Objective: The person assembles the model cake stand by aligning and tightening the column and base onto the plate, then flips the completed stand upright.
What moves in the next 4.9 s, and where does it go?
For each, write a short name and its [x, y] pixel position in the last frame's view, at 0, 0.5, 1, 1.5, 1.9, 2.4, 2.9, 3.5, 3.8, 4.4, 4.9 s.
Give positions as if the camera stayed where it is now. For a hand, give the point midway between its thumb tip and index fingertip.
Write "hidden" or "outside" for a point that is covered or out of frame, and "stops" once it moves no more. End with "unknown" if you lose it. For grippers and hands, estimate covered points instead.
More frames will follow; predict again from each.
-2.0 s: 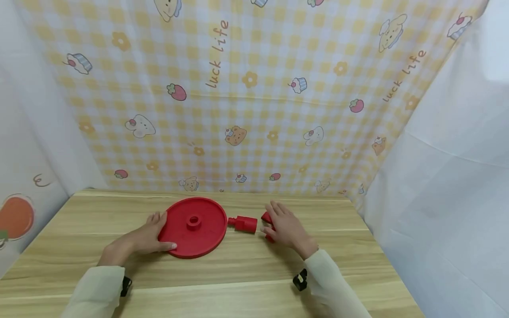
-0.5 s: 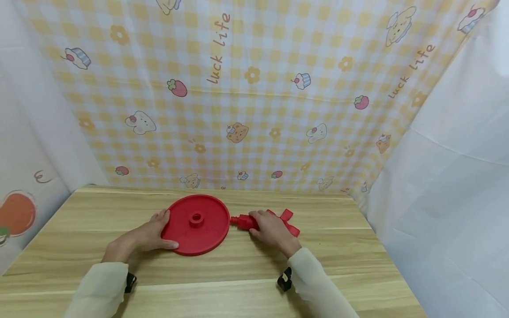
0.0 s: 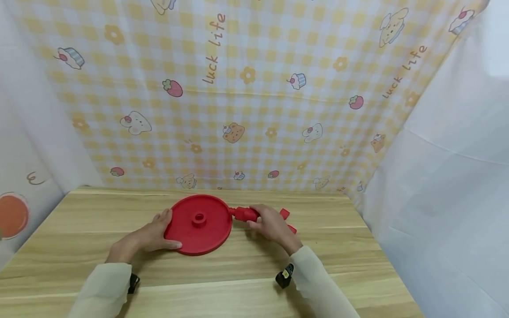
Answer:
red cylindrical column: [245, 214] [232, 210] [226, 209] [222, 209] [219, 208] [213, 209] [212, 208] [212, 209] [210, 208] [212, 207] [215, 207]
left hand: [172, 229] [177, 229] [184, 230] stops
right hand: [244, 216] [233, 211] [222, 210] [219, 205] [216, 202] [207, 206] [205, 208] [205, 207] [203, 207] [205, 207] [208, 203]

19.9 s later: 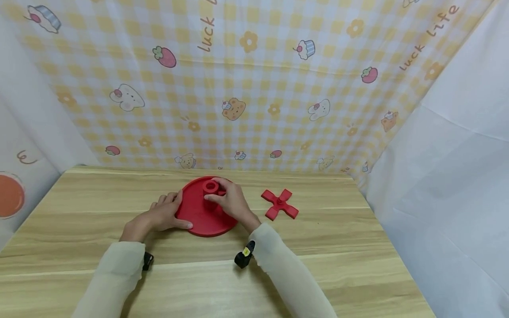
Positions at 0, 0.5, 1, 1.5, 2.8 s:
right hand: [202, 190] [214, 184] [253, 183] [273, 189] [290, 214]

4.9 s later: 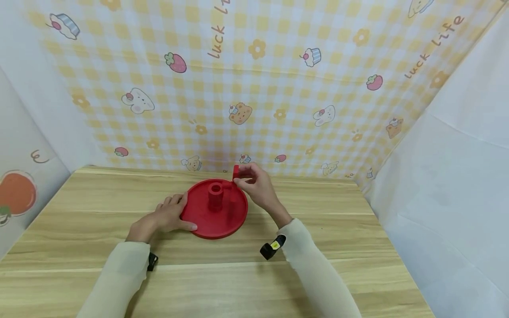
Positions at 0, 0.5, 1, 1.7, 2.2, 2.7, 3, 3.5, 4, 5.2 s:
red cross-shaped base: [235, 186] [222, 183] [217, 179] [213, 185] stops
right hand: [232, 175] [216, 176] [206, 177] [200, 182] [225, 185] [224, 192] [221, 196] [224, 187] [229, 179] [225, 192]

